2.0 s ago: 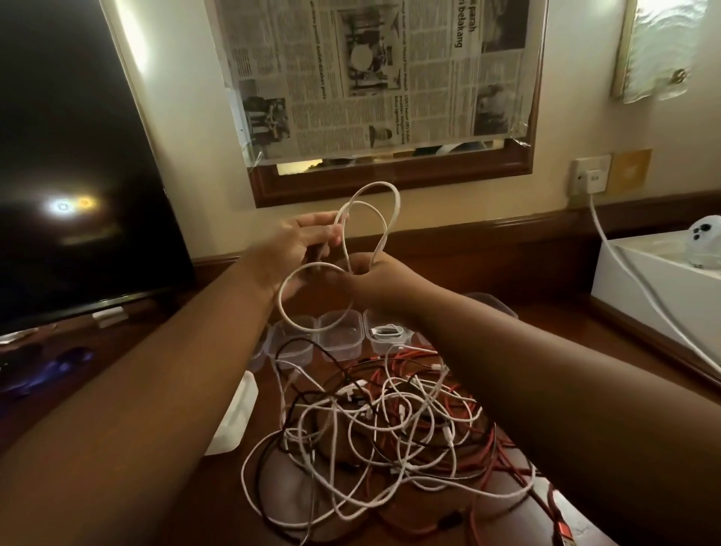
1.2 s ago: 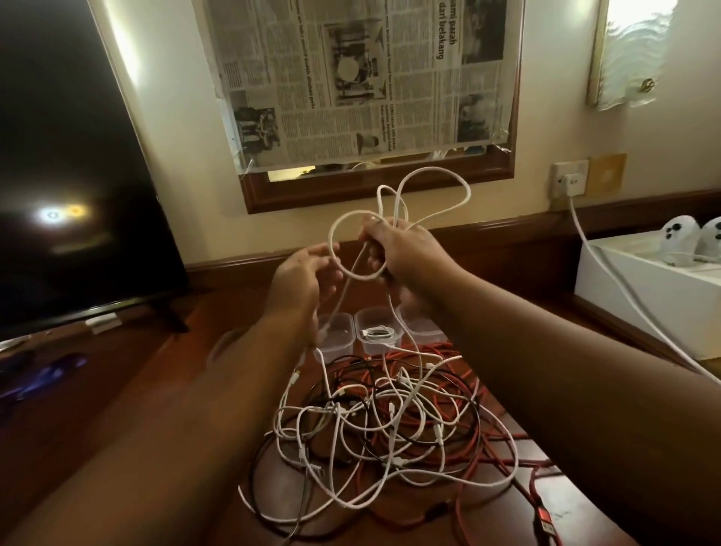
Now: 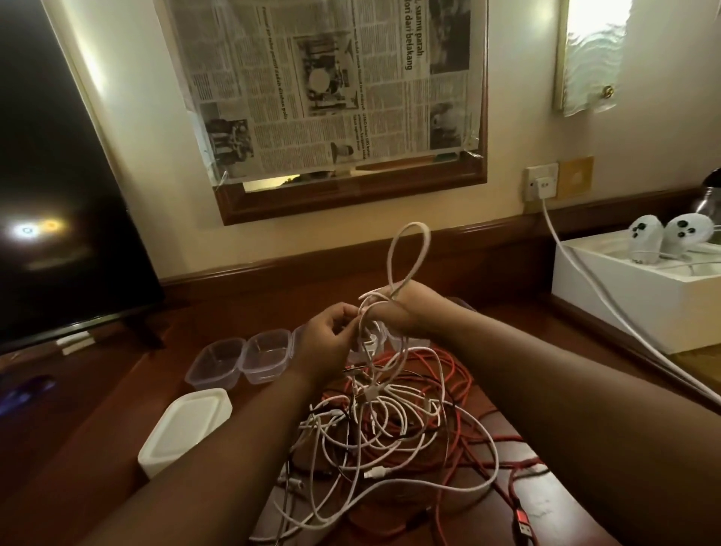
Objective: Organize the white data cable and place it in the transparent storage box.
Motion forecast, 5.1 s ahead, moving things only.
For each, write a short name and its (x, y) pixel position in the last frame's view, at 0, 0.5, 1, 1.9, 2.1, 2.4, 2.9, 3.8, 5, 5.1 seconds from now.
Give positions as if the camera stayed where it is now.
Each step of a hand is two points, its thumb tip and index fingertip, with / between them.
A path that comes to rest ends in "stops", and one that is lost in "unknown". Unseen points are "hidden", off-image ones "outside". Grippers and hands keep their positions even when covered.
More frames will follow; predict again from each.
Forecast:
white USB data cable: (390, 295) (413, 246) (430, 263) (440, 508) outside outside outside outside outside (397, 448)
tangle of white, red and black cables: (389, 422) (395, 427) (392, 435) (376, 497) stops
left hand: (364, 318)/(369, 321) (394, 359)/(397, 370) (334, 280)/(336, 277) (289, 488)/(311, 467) (277, 527)/(302, 495) (239, 531)/(278, 488) (298, 497)/(339, 499) outside (346, 492)/(360, 491) (387, 517)/(406, 507)
right hand: (363, 310)/(369, 323) (389, 231)/(379, 237) (402, 259)/(408, 284) (389, 503)/(403, 530) outside outside (411, 532)/(376, 529) (342, 448)/(312, 423) (381, 397)/(394, 468) (392, 381)/(374, 437)

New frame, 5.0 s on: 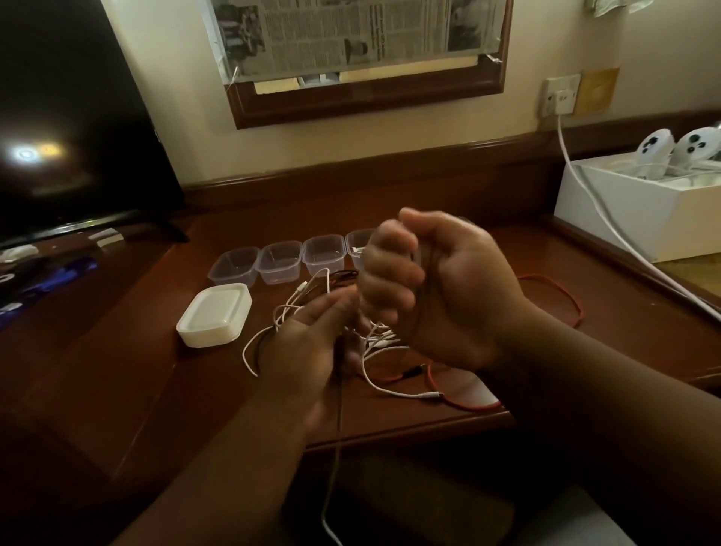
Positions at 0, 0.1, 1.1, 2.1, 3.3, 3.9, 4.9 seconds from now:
white USB data cable: (358, 326) (404, 262) (398, 275) (374, 299) (394, 251) (361, 318) (371, 287)
left hand: (362, 297)/(373, 298) (393, 321)/(408, 311) (374, 328)/(387, 320) (361, 302)/(380, 323) (395, 315)/(409, 332) (395, 338)/(387, 299) (375, 245)/(372, 274)
right hand: (394, 214)/(404, 249) (403, 202)/(388, 243) (361, 296)/(385, 316) (376, 255)/(362, 255) (414, 212)/(364, 267) (349, 282)/(393, 362) (382, 265)/(364, 273)

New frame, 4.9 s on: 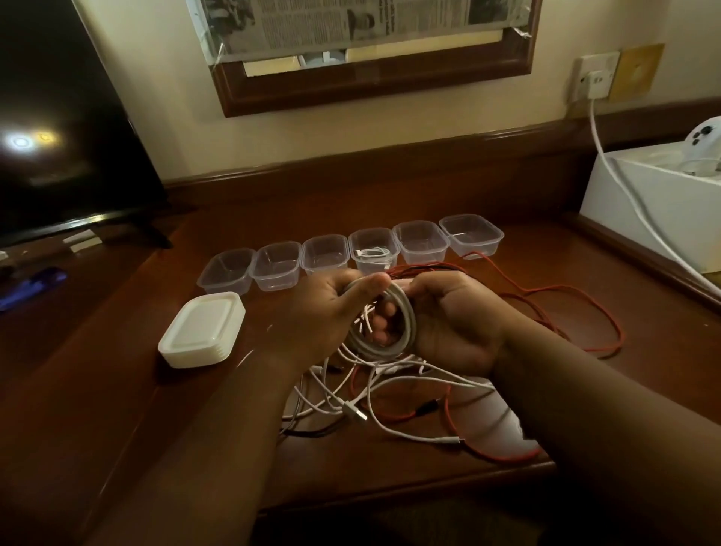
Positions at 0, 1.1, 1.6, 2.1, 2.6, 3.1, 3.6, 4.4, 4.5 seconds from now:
white USB data cable: (381, 321) (382, 281) (389, 280) (384, 277) (391, 283) (416, 262) (431, 253) (422, 259) (420, 263)
left hand: (386, 271)/(381, 300) (388, 258)/(378, 283) (396, 268)/(388, 287) (393, 268)/(377, 285) (403, 279)/(393, 287) (378, 256)/(379, 247) (402, 237)/(407, 234) (429, 272)/(440, 269) (435, 278)/(445, 271)
right hand: (394, 293)/(372, 305) (400, 257)/(383, 256) (394, 270)/(383, 262) (391, 260)/(375, 279) (392, 268)/(386, 287) (432, 232)/(432, 254) (450, 222)/(453, 247) (440, 227)/(429, 253) (437, 228)/(425, 254)

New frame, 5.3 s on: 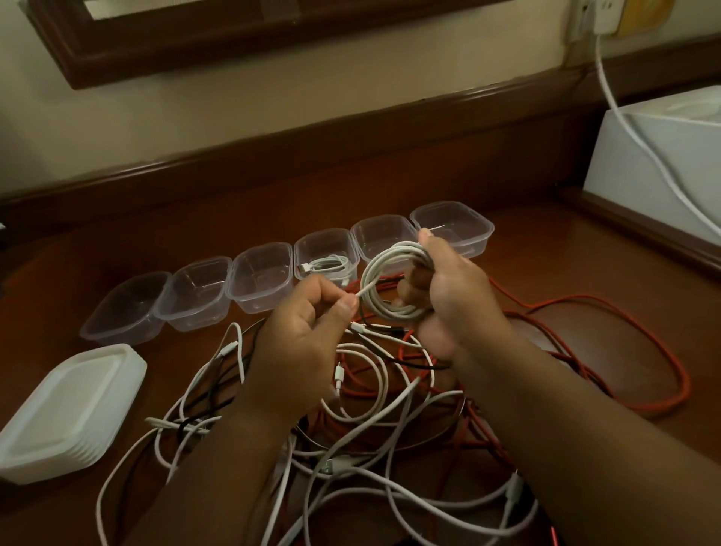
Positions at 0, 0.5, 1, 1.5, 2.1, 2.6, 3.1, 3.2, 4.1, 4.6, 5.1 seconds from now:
white USB data cable: (397, 279) (366, 276) (347, 285) (334, 288) (343, 272) (345, 274) (338, 283) (337, 280) (338, 286) (299, 250) (250, 250)
left hand: (352, 293)/(357, 314) (322, 285)/(348, 285) (333, 293)/(330, 286) (315, 294)/(326, 272) (343, 305)/(303, 238) (352, 306)/(322, 257) (337, 309)/(312, 268) (339, 308)/(313, 265) (321, 289)/(317, 262) (283, 256)/(281, 242) (240, 286)/(232, 283)
right hand: (420, 233)/(413, 258) (407, 248)/(374, 258) (383, 252)/(361, 257) (356, 282)/(363, 271) (372, 267)/(362, 270) (367, 280)/(351, 296) (358, 287)/(342, 293) (361, 288)/(341, 291) (344, 282)/(337, 271) (301, 251)/(310, 253) (265, 239)/(266, 244)

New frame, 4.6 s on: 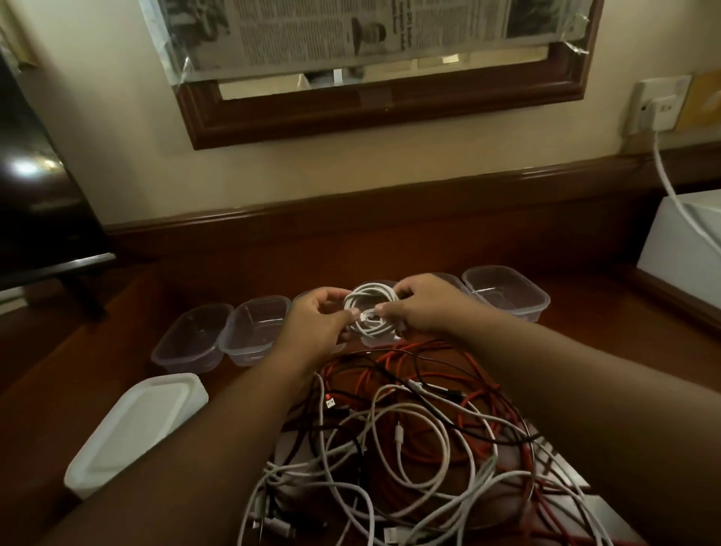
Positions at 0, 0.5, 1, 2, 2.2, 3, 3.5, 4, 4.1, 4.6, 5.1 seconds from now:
white USB data cable: (372, 307) (315, 297) (317, 319) (318, 328) stops
white data cable: (332, 478) (332, 478) (332, 478) (304, 303) (305, 265) (315, 133) (412, 246) hidden hidden (672, 374) outside
left hand: (356, 311)/(355, 297) (302, 330)/(294, 325) (312, 331)/(296, 322) (283, 297)/(280, 298) (278, 361)/(277, 357) (178, 82)/(187, 92) (356, 226)/(360, 234) outside outside (516, 493)/(513, 525) outside
right hand: (374, 308)/(382, 311) (330, 287)/(329, 292) (319, 304)/(323, 297) (317, 329)/(309, 352) (337, 263)/(313, 286) (337, 293)/(344, 286) (302, 357)/(310, 380) outside/(666, 53) outside/(720, 79) (529, 371)/(530, 383) unknown

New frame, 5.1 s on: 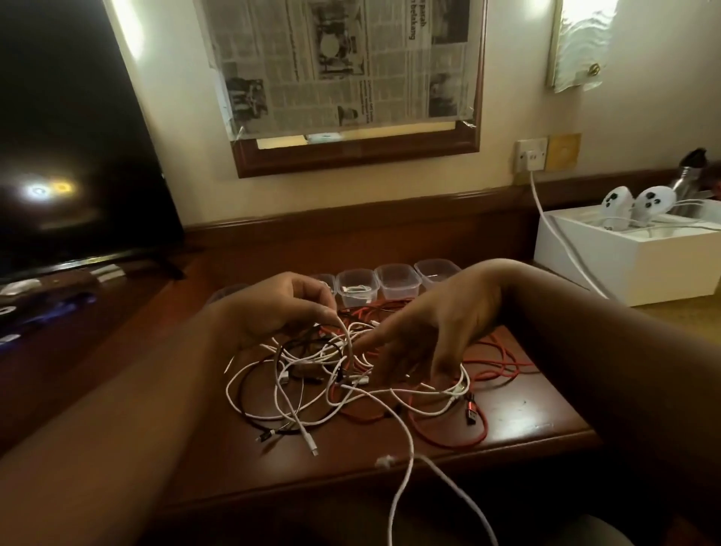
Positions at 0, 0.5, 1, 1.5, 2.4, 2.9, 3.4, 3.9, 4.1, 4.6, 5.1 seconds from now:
white data cable: (377, 400) (338, 316) (336, 327) (344, 347) (350, 313) (377, 299) (377, 266) (379, 259) (336, 334) (384, 270) (353, 327)
left hand: (341, 324)/(334, 322) (301, 274)/(313, 260) (321, 228)/(355, 268) (341, 279)/(351, 294) (344, 296)/(341, 312) (360, 336)/(372, 336) (362, 324)/(372, 326) (368, 333)/(381, 339) (356, 321)/(350, 319) (370, 339)/(384, 351) (382, 326)/(372, 323)
right hand: (442, 385)/(350, 351) (316, 380)/(337, 375) (346, 283)/(350, 307) (334, 250)/(332, 265) (338, 269)/(339, 328) (346, 305)/(368, 332) (400, 223)/(365, 263) (335, 278)/(353, 293) (332, 296)/(361, 355) (338, 282)/(357, 310) (345, 279)/(344, 362)

